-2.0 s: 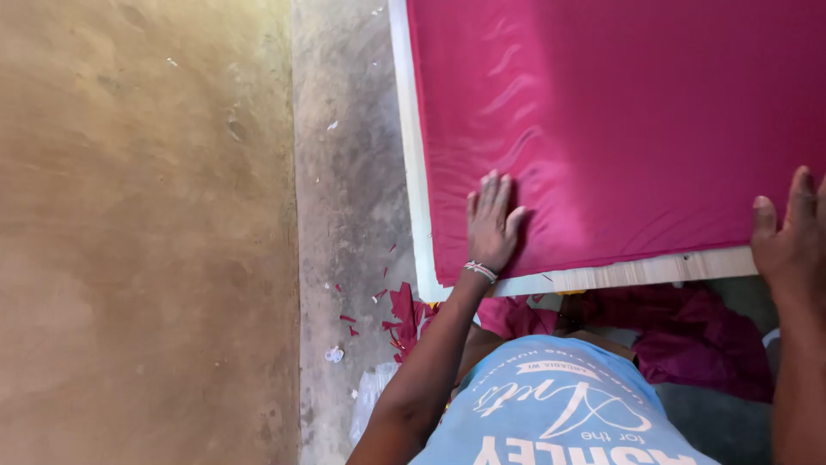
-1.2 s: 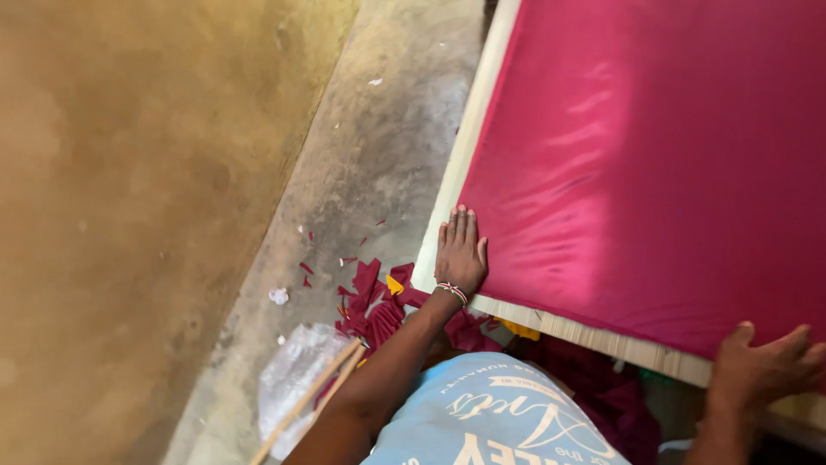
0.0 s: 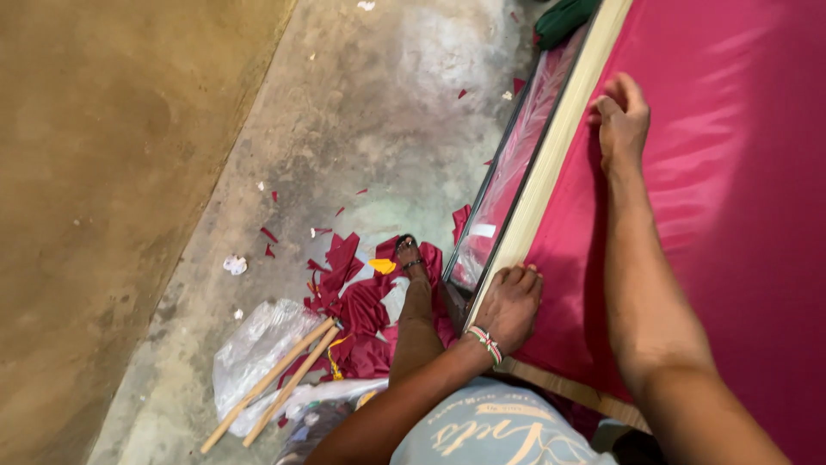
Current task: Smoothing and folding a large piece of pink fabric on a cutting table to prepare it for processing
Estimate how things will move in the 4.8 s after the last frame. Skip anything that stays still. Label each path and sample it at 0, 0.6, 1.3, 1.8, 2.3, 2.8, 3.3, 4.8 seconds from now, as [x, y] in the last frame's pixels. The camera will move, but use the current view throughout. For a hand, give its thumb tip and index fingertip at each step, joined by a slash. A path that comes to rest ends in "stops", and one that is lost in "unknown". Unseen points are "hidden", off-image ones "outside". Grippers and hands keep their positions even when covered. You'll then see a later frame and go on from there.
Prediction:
pink fabric sheet: [716, 226] [783, 275] [776, 268] [810, 263] [809, 244] [813, 249] [816, 256] [813, 276]
left hand: [540, 300]/[544, 278] [560, 305]/[547, 276] [524, 312]/[537, 288] [517, 316]/[532, 294] [515, 313]/[530, 292] [525, 317]/[537, 296] stops
right hand: [599, 100]/[618, 75] [682, 291]/[705, 270] [821, 429]/[800, 412] outside outside outside outside outside

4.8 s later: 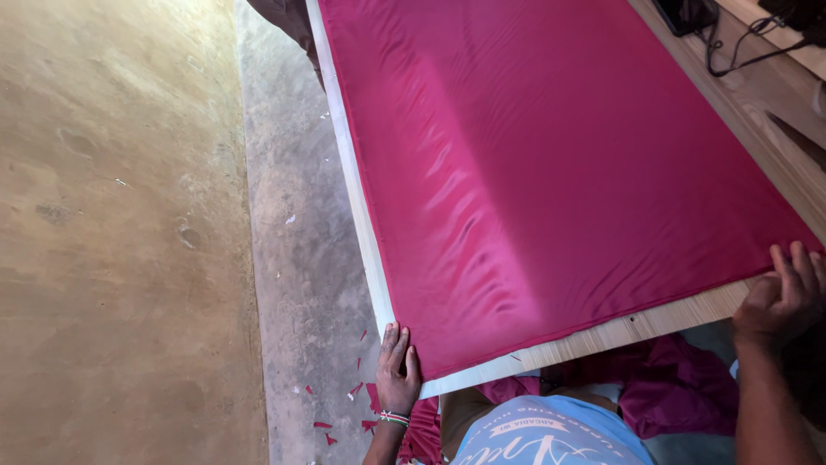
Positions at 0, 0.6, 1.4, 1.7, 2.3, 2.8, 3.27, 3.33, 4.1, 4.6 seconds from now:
pink fabric sheet: [542, 168] [551, 177] [508, 185] [436, 211] [382, 229] [378, 235] [384, 232] [384, 233] [349, 271] [349, 271]
left hand: [409, 349]/[407, 328] [406, 351]/[408, 332] [408, 351]/[407, 335] [409, 351]/[407, 335] [410, 361]/[417, 345] [404, 363]/[411, 351] [339, 399]/[341, 398] [332, 412]/[334, 410] [301, 372]/[306, 376] [166, 321]/[165, 307]
right hand: [780, 283]/[775, 249] [779, 287]/[778, 252] [796, 285]/[787, 251] [697, 288]/[707, 251] [413, 369]/[407, 348] [413, 376]/[405, 353] [416, 374]/[411, 351] [416, 374]/[412, 352] [368, 386]/[364, 364] [304, 251]/[312, 207]

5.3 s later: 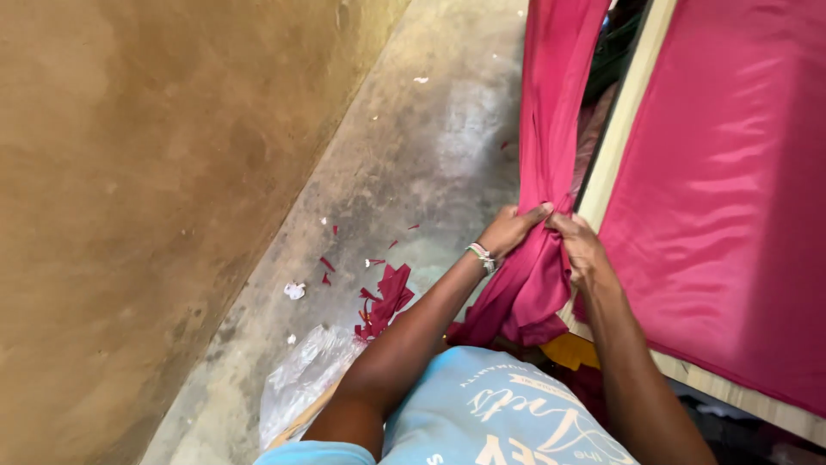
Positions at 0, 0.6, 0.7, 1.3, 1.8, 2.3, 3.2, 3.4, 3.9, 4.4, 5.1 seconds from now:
pink fabric sheet: [552, 149] [559, 106] [549, 109] [545, 125] [554, 113] [575, 130] [559, 145] [562, 146] [573, 135] [571, 138] [564, 152]
left hand: [548, 212]/[537, 223] [541, 157]/[544, 176] [521, 143]/[526, 163] [481, 80]/[486, 96] [564, 161]/[541, 160] [532, 224]/[531, 224] [539, 225]/[538, 231] [541, 222]/[540, 229] [545, 216]/[544, 223] [544, 241]/[542, 243] [544, 252]/[546, 241]
right hand: [546, 224]/[542, 222] [556, 215]/[537, 215] [529, 239]/[516, 228] [539, 248]/[537, 255] [526, 257]/[534, 272] [527, 291]/[532, 303] [545, 294]/[541, 283] [545, 286]/[545, 292] [548, 274]/[547, 274] [559, 283]/[559, 309] [571, 298]/[560, 304]

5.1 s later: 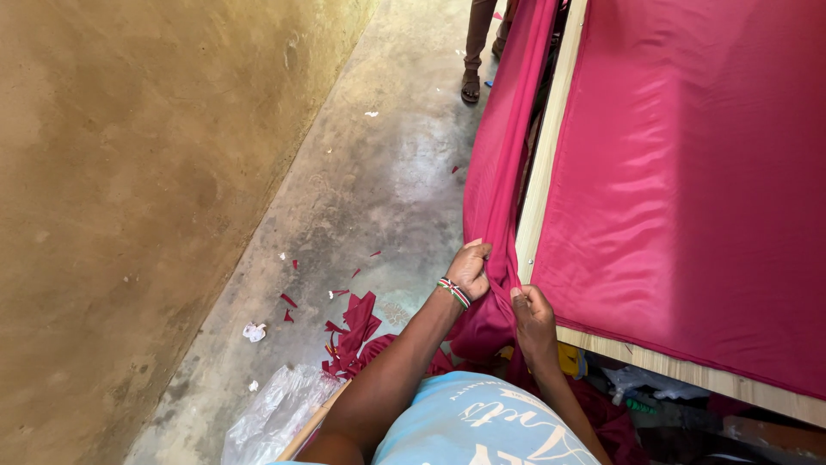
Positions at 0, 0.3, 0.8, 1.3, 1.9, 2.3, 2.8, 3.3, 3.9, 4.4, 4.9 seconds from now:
pink fabric sheet: [499, 161] [504, 168] [503, 173] [510, 192] [466, 161] [530, 197] [508, 198] [512, 181] [536, 206] [524, 209] [528, 199]
left hand: [494, 256]/[495, 245] [479, 243]/[483, 228] [468, 252]/[476, 236] [347, 204]/[355, 208] [454, 238]/[454, 231] [421, 232]/[426, 231] [417, 237]/[423, 233] [410, 231]/[410, 231] [402, 215]/[402, 223] [431, 234]/[431, 233] [350, 218]/[348, 223]
right hand: [521, 291]/[512, 299] [543, 302]/[537, 306] [534, 309]/[532, 312] [733, 326]/[725, 324] [513, 338]/[512, 343] [579, 324]/[581, 318] [505, 358]/[499, 360] [550, 335]/[543, 352] [632, 346]/[633, 385] [606, 320]/[611, 357] [694, 276]/[688, 297]

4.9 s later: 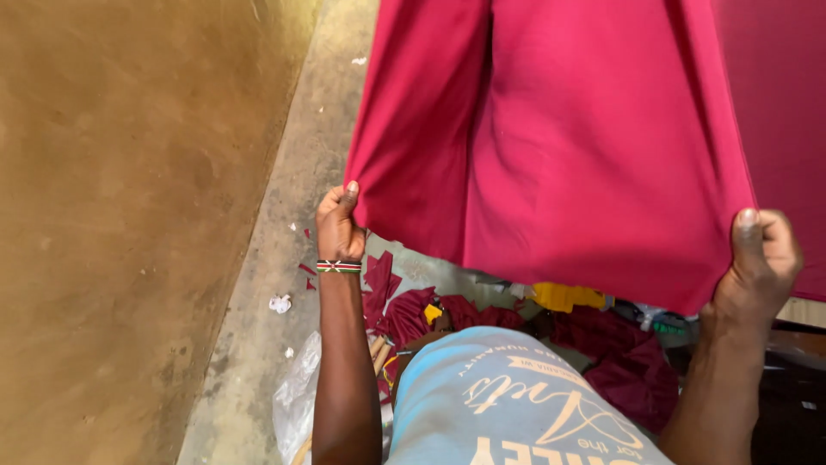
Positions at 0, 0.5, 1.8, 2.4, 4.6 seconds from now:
pink fabric sheet: [549, 142] [510, 141] [532, 91] [537, 114] outside
left hand: [353, 186]/[351, 192] [464, 192]/[448, 204] [532, 188]/[533, 186] [523, 198]/[526, 199] outside
right hand: [748, 209]/[740, 233] [576, 204]/[587, 205] [539, 205]/[545, 203] [534, 216]/[534, 204] [599, 226]/[599, 221]

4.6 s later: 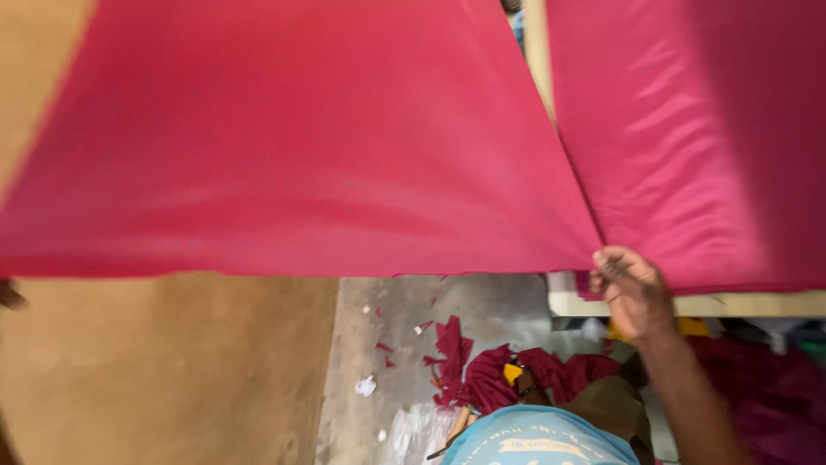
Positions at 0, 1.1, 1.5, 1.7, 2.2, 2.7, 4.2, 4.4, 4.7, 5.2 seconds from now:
pink fabric sheet: [310, 142] [750, 83] [777, 93] [769, 100] [752, 134] [744, 157] [759, 169] [801, 139] [823, 112] [799, 85]
left hand: [59, 334]/[73, 302] [526, 253]/[528, 259] [543, 248]/[538, 248] [542, 254]/[539, 258] [546, 268]/[541, 270] [547, 274]/[545, 274] [743, 282]/[731, 239] [753, 280]/[739, 235] [745, 276]/[737, 245] [628, 259]/[601, 230]
right hand: [599, 262]/[599, 256] outside outside outside outside outside outside outside [783, 230]/[802, 184] [784, 237]/[793, 198]

